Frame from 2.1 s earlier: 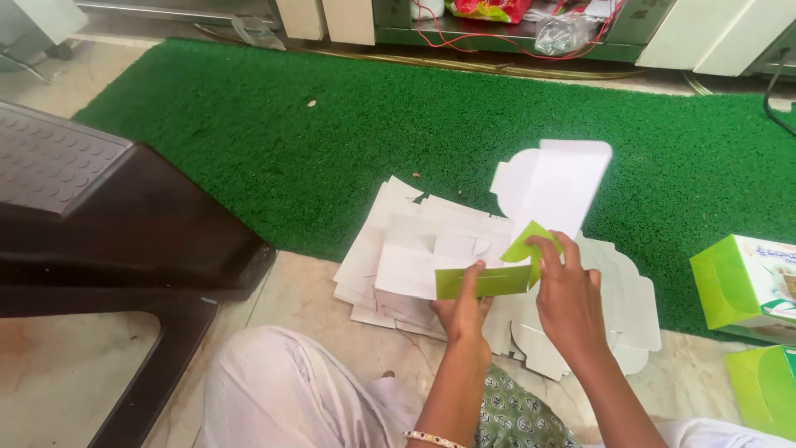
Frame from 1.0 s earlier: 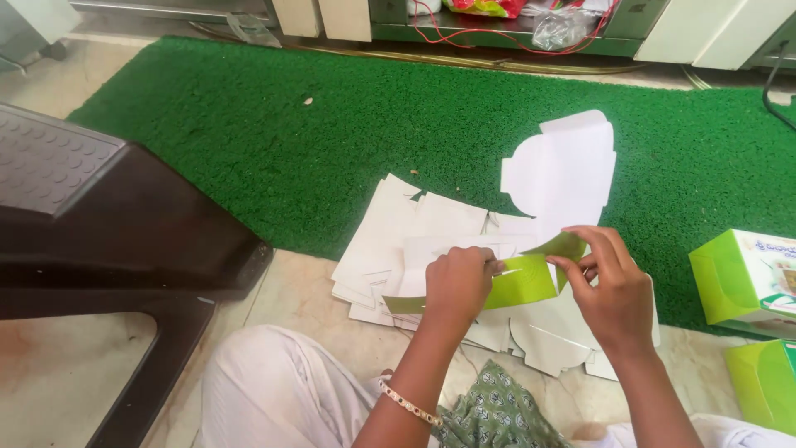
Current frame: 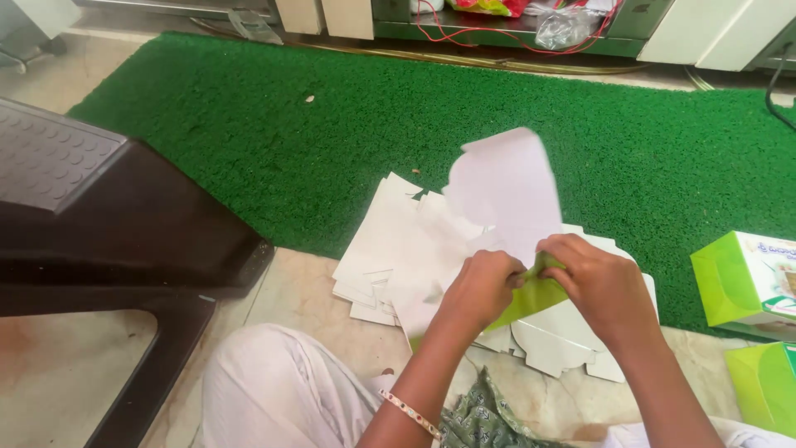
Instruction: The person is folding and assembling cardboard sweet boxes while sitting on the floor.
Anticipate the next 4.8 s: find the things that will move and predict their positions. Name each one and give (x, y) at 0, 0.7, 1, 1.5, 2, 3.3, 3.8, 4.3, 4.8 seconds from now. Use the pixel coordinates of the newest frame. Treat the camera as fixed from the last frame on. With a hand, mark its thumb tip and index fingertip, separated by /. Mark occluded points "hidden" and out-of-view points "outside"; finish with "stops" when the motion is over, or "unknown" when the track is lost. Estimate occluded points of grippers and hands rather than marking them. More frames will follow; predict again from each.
green and white cardboard sweet box: (495, 236) (482, 236) (487, 236) (491, 232) (425, 216) (492, 244) (490, 245) (492, 239) (475, 240)
left hand: (522, 277)/(520, 276) (519, 286)/(516, 259) (508, 286)/(512, 263) (516, 278)/(515, 262) (467, 208)/(451, 198) (499, 220)/(499, 215) (490, 223)/(499, 219) (475, 198)/(481, 197) (462, 196)/(459, 196)
right hand: (546, 268)/(547, 248) (539, 265)/(535, 252) (540, 269)/(537, 260) (536, 269)/(527, 260) (481, 341)/(473, 288) (560, 255)/(536, 221) (557, 261)/(522, 230) (533, 247)/(519, 216) (515, 254)/(506, 216)

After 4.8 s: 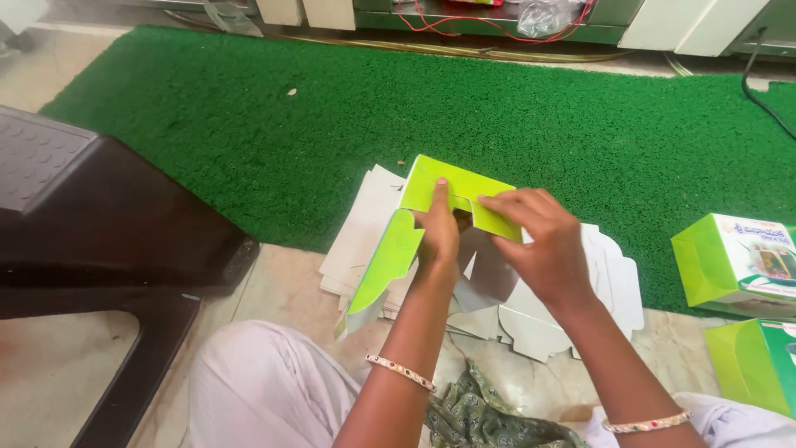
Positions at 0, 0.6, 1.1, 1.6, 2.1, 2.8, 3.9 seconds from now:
green and white cardboard sweet box: (453, 227) (457, 225) (446, 233) (459, 231) (450, 240) (464, 251) (486, 250)
left hand: (439, 183)/(437, 183) (440, 187)/(456, 190) (440, 193)/(450, 191) (473, 196)/(472, 204) (464, 280)/(475, 266) (463, 262)/(443, 254) (505, 273)/(495, 275)
right hand: (492, 240)/(481, 202) (485, 225)/(480, 197) (500, 242)/(476, 216) (532, 234)/(521, 185) (528, 228)/(541, 211) (519, 261)/(525, 247) (514, 283)/(530, 262)

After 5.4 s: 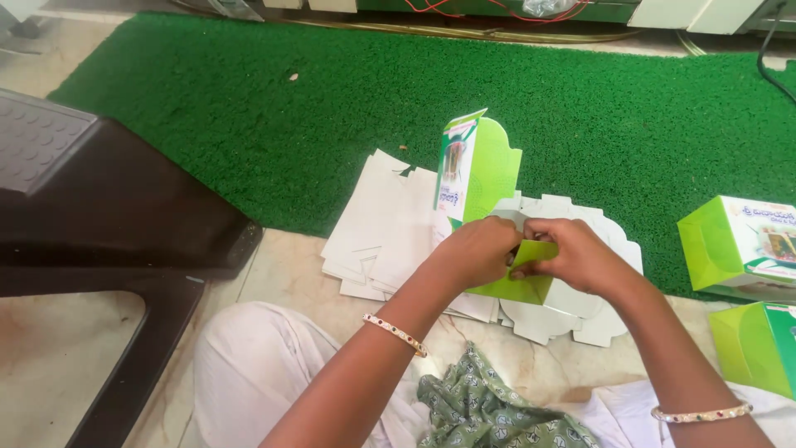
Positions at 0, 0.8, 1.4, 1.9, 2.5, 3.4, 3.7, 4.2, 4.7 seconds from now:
green and white cardboard sweet box: (491, 227) (490, 222) (475, 240) (499, 250) (483, 218) (491, 191) (469, 210) (465, 228) (462, 232)
left hand: (506, 265)/(507, 257) (474, 218)/(423, 188) (457, 244)/(414, 213) (465, 266)/(430, 226) (471, 212)/(475, 174) (455, 202)/(411, 188) (457, 215)/(389, 209) (443, 248)/(388, 197) (429, 258)/(379, 192)
right hand: (518, 278)/(527, 254) (504, 234)/(493, 233) (498, 243)/(479, 254) (508, 229)/(561, 178) (514, 226)/(481, 203) (455, 238)/(398, 175) (468, 259)/(439, 179) (487, 220)/(490, 222) (485, 235)/(491, 228)

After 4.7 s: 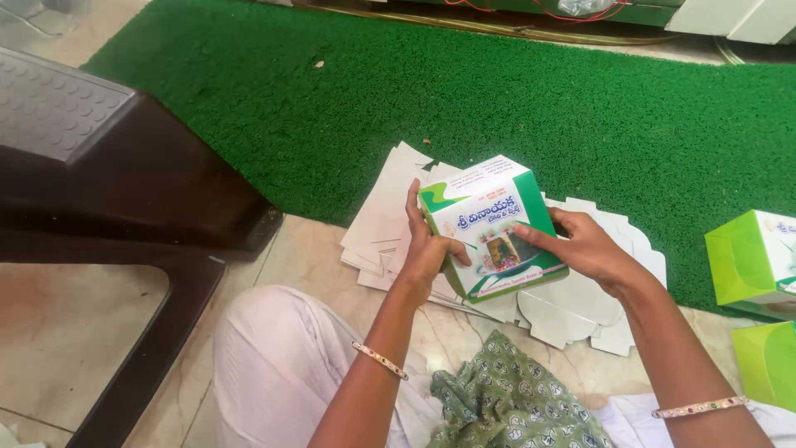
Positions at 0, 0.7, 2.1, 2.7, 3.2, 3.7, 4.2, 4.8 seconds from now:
green and white cardboard sweet box: (494, 229) (498, 231) (515, 240) (507, 242) (518, 236) (503, 266) (508, 257) (515, 261)
left hand: (459, 253)/(412, 183) (468, 252)/(419, 178) (479, 245)/(431, 176) (482, 246)/(435, 175) (482, 247)/(437, 178) (444, 200)/(474, 241) (508, 259)/(473, 221) (504, 263)/(468, 209)
right hand: (518, 234)/(522, 228) (554, 205)/(528, 215) (570, 205)/(548, 222) (564, 210)/(535, 219) (584, 208)/(550, 225) (565, 245)/(566, 167) (520, 243)/(553, 230) (511, 275)/(542, 207)

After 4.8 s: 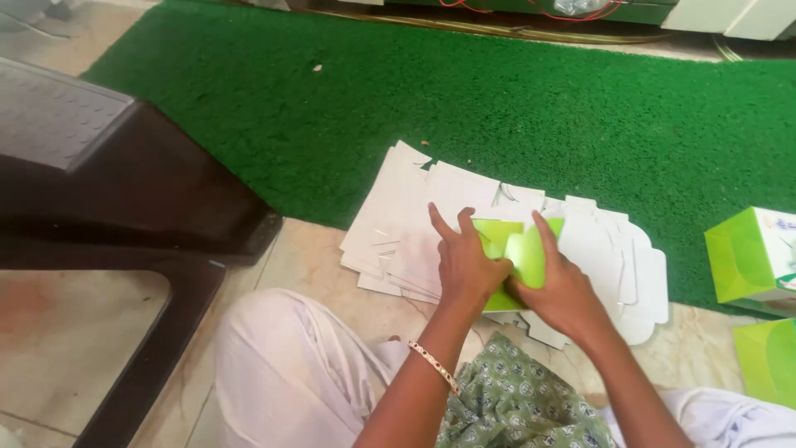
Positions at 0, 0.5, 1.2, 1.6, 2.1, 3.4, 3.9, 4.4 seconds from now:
green and white cardboard sweet box: (512, 261) (509, 254) (502, 265) (501, 261) (507, 260) (489, 227) (493, 235) (508, 232)
left hand: (502, 264)/(464, 210) (494, 256)/(493, 207) (486, 261)/(474, 218) (494, 265)/(476, 213) (515, 269)/(485, 222) (466, 240)/(458, 186) (483, 250)/(444, 189) (483, 218)/(479, 179)
right hand: (509, 275)/(538, 207) (509, 261)/(535, 230) (504, 258)/(515, 232) (506, 260)/(511, 236) (506, 247)/(509, 229) (483, 215)/(490, 188) (483, 230)/(491, 195) (497, 225)/(505, 194)

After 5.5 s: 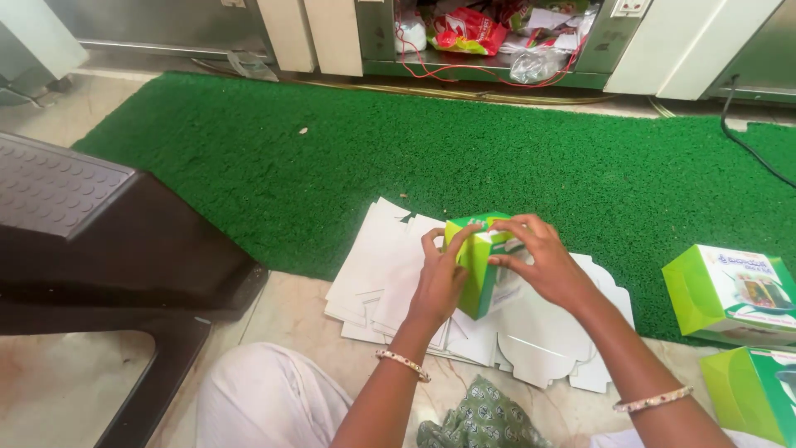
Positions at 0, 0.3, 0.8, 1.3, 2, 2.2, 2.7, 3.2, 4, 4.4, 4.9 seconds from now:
green and white cardboard sweet box: (484, 264) (479, 265) (483, 267) (495, 266) (485, 272) (478, 277) (484, 276) (468, 274) (471, 269) (476, 283) (482, 273)
left hand: (458, 274)/(474, 225) (453, 276)/(459, 230) (453, 275)/(457, 228) (500, 246)/(481, 229) (470, 251)/(457, 248) (469, 267)/(464, 240) (468, 261)/(456, 235) (477, 289)/(462, 216) (475, 295)/(459, 220) (485, 305)/(452, 229) (496, 301)/(467, 236)
right hand: (491, 260)/(494, 227) (489, 256)/(486, 239) (495, 245)/(492, 237) (528, 248)/(524, 233) (516, 259)/(509, 227) (508, 269)/(505, 237) (510, 269)/(528, 238) (500, 285)/(505, 256) (499, 289)/(510, 254) (504, 292)/(510, 254) (518, 271)/(514, 247)

